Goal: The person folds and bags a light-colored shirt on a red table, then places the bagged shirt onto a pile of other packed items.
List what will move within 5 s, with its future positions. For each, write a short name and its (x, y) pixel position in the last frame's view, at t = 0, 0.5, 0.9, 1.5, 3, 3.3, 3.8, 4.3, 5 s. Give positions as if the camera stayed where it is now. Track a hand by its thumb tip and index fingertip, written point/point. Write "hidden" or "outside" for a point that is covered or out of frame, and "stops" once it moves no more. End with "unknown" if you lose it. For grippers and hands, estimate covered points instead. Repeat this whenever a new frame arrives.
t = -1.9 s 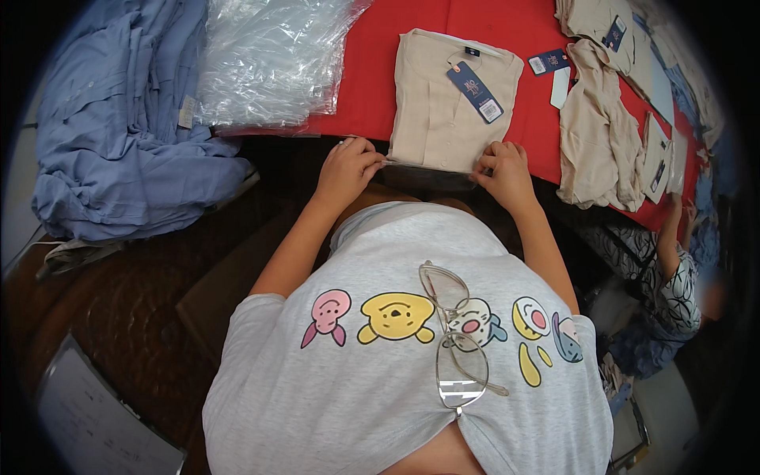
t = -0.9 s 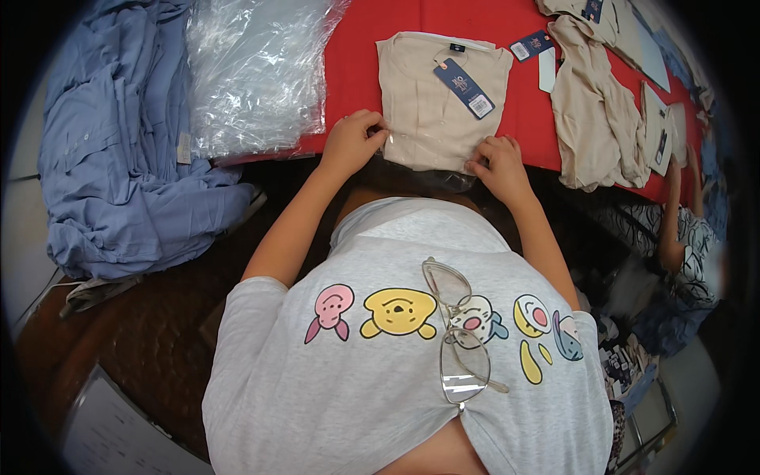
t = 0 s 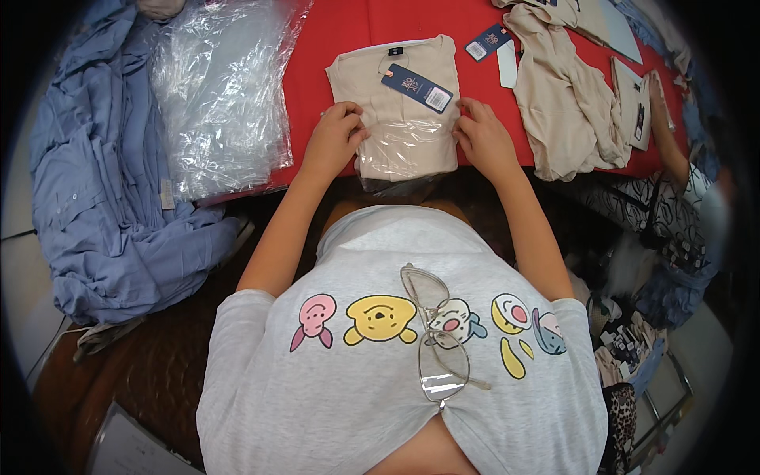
folded beige shirt with navy tag: (399, 109) (401, 108) (397, 113) (405, 132) (404, 118) (396, 117) (396, 126) stops
clear plastic bag: (405, 154) (409, 146) (416, 156) (412, 159) (403, 133) (395, 127) (397, 136) stops
left hand: (367, 134)/(357, 130) (364, 127)/(355, 121) (443, 76)/(429, 40) (440, 102)/(441, 71) (366, 108)/(361, 100) (353, 119)/(346, 97) (358, 140)/(350, 129) (362, 111)/(356, 106) (368, 102)/(363, 90)
right hand: (459, 131)/(462, 127) (459, 117)/(452, 106) (459, 120)/(460, 114) (453, 118)/(456, 112) (458, 109)/(460, 102) (440, 91)/(440, 78) (371, 68)/(371, 62) (398, 60)/(393, 52) (448, 123)/(457, 113)

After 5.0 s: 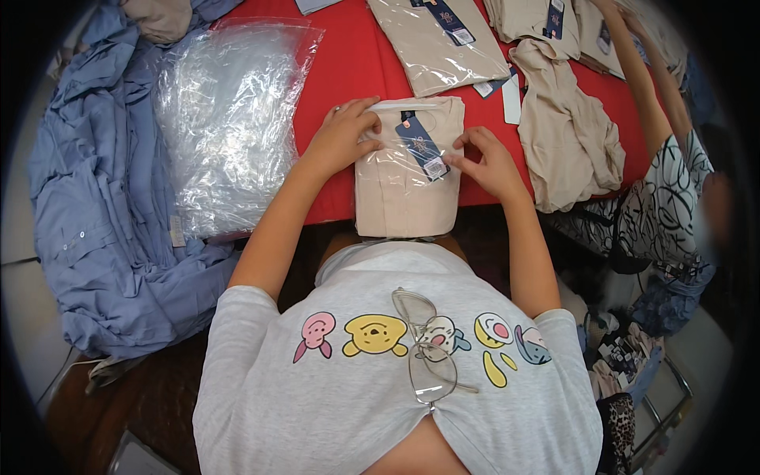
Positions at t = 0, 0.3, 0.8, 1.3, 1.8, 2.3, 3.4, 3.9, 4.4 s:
folded beige shirt with navy tag: (408, 169) (413, 169) (418, 166) (387, 143) (387, 146) (392, 149) (398, 158) (399, 164) (405, 156)
clear plastic bag: (408, 176) (413, 173) (418, 169) (388, 152) (339, 97) (343, 103) (362, 122) (362, 129) (370, 135)
left hand: (378, 143)/(373, 131) (380, 143)/(375, 135) (372, 119)/(364, 106) (381, 172)/(362, 144) (347, 198)/(365, 183) (380, 165)/(364, 144) (422, 227)/(422, 213) (437, 252)/(438, 241) (445, 236)/(450, 236)
right hand: (455, 164)/(463, 153) (461, 149)/(464, 140) (460, 112)/(464, 104) (449, 145)/(441, 122) (480, 172)/(461, 162) (476, 157)/(443, 166) (473, 178)/(475, 163) (442, 187)/(437, 181) (450, 178)/(447, 176)

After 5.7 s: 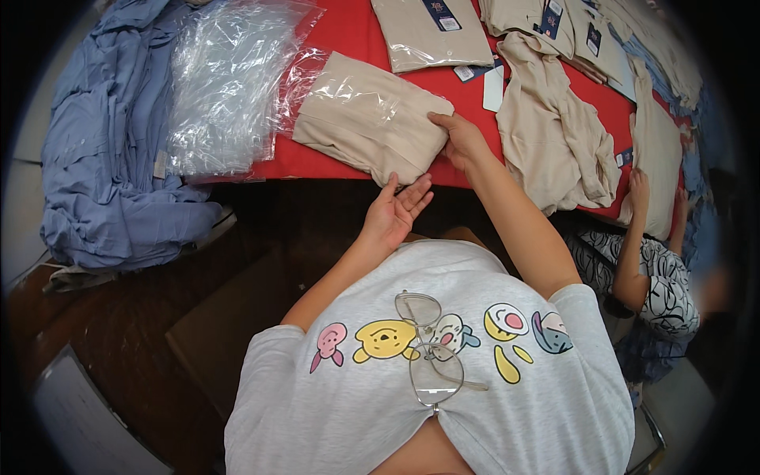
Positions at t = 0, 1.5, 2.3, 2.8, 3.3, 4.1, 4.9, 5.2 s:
folded beige shirt with navy tag: (373, 119) (350, 111) (354, 73) (358, 75) (355, 64) (347, 70) (350, 80) (352, 83)
clear plastic bag: (340, 102) (332, 89) (352, 67) (358, 77) (356, 72) (347, 82) (351, 91) (353, 93)
left hand: (392, 173)/(412, 172) (390, 97)/(394, 85) (392, 134)/(401, 121) (335, 132)/(332, 119) (345, 127)/(346, 117) (338, 135)/(338, 114) (325, 141)/(323, 133) (337, 151)/(336, 137)
right hand: (432, 113)/(426, 110) (402, 139)/(407, 140) (391, 124)/(386, 118) (377, 129)/(374, 131) (363, 108)/(359, 103) (391, 133)/(383, 104) (406, 128)/(401, 117) (396, 138)/(390, 123)

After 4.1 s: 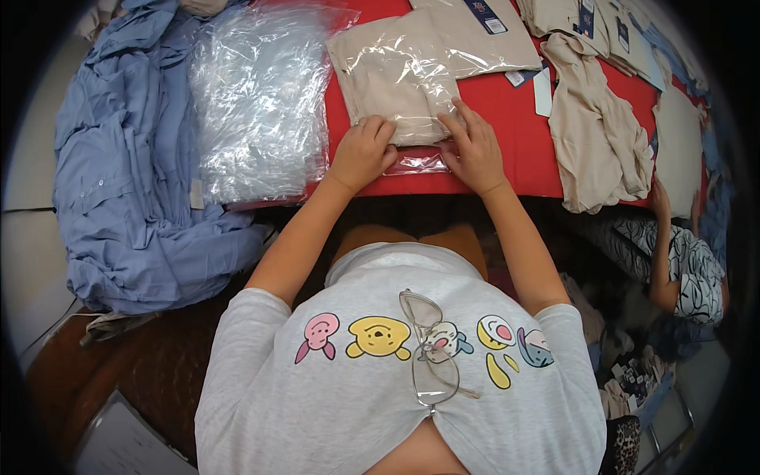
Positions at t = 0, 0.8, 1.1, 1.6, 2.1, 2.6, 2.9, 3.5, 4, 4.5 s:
folded beige shirt with navy tag: (395, 77) (400, 87) (402, 90) (403, 91) (401, 99) (400, 111) (405, 113) (409, 126) (403, 116) (404, 116)
clear plastic bag: (398, 90) (402, 99) (404, 102) (406, 103) (405, 105) (403, 118) stops
left hand: (392, 145)/(391, 125) (380, 154)/(379, 146) (393, 163)/(393, 149) (395, 163)/(389, 156) (424, 188)/(414, 183) (332, 106)/(327, 107) (335, 98)/(319, 95) (334, 91)/(335, 96) (389, 205)/(373, 209) (386, 192)/(374, 195)
right hand: (449, 141)/(442, 114) (462, 135)/(457, 125) (454, 147)/(449, 133) (426, 193)/(410, 173) (398, 134)/(381, 119) (372, 149)/(342, 124) (376, 151)/(356, 130) (378, 154)/(367, 118) (362, 131)/(357, 97) (379, 132)/(372, 106)

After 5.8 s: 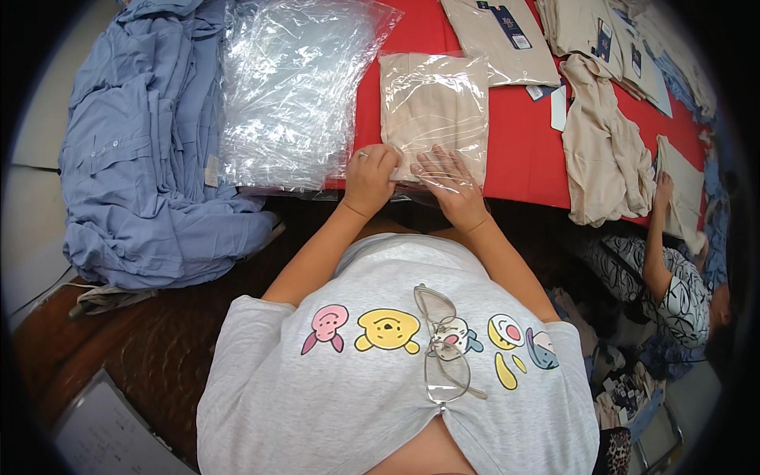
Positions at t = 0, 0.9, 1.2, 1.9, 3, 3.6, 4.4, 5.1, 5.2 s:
folded beige shirt with navy tag: (435, 119) (428, 123) (425, 127) (426, 129) (426, 138) (428, 139) (428, 132) stops
left hand: (393, 171)/(397, 158) (416, 117)/(421, 94) (430, 110)/(438, 79) (382, 194)/(417, 168) (367, 133)/(367, 131) (392, 63)/(399, 49) (419, 71)/(418, 62) (418, 91)/(417, 84) (419, 92)/(417, 84)
right hand: (434, 183)/(416, 162) (453, 122)/(453, 89) (435, 115)/(444, 84) (488, 177)/(481, 139) (499, 114)/(498, 106) (437, 68)/(440, 64) (469, 58)/(459, 53) (439, 83)/(437, 86) (433, 78)/(431, 81)

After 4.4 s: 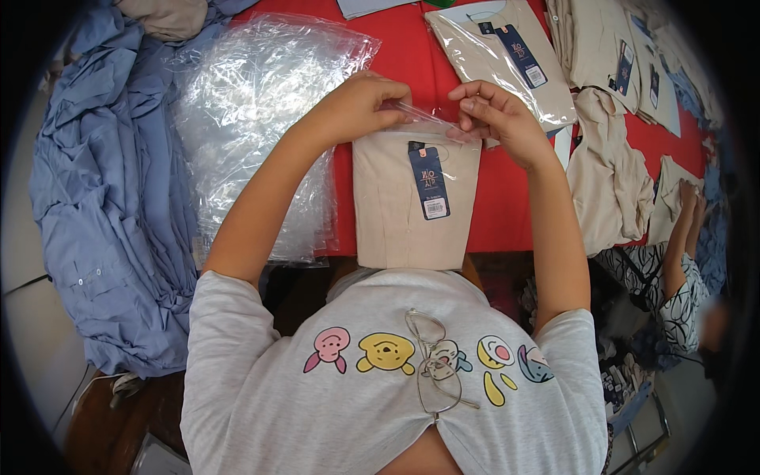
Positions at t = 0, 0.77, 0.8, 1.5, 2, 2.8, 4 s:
folded beige shirt with navy tag: (416, 199) (413, 196) (413, 196) (412, 196) (410, 202) (410, 199) (416, 184)
clear plastic bag: (417, 190) (413, 191) (413, 191) (412, 191) (410, 197) (410, 191) (415, 170)
left hand: (402, 125)/(401, 108) (403, 158)/(401, 144) (403, 160)/(401, 146) (395, 169)/(403, 154) (399, 162)/(401, 155) (383, 148)/(380, 130) (406, 149)/(391, 111)
right hand: (464, 110)/(451, 99) (426, 131)/(424, 131) (419, 126)/(417, 126) (416, 124)/(400, 124) (392, 156)/(384, 160) (396, 128)/(425, 138) (449, 145)/(444, 121)

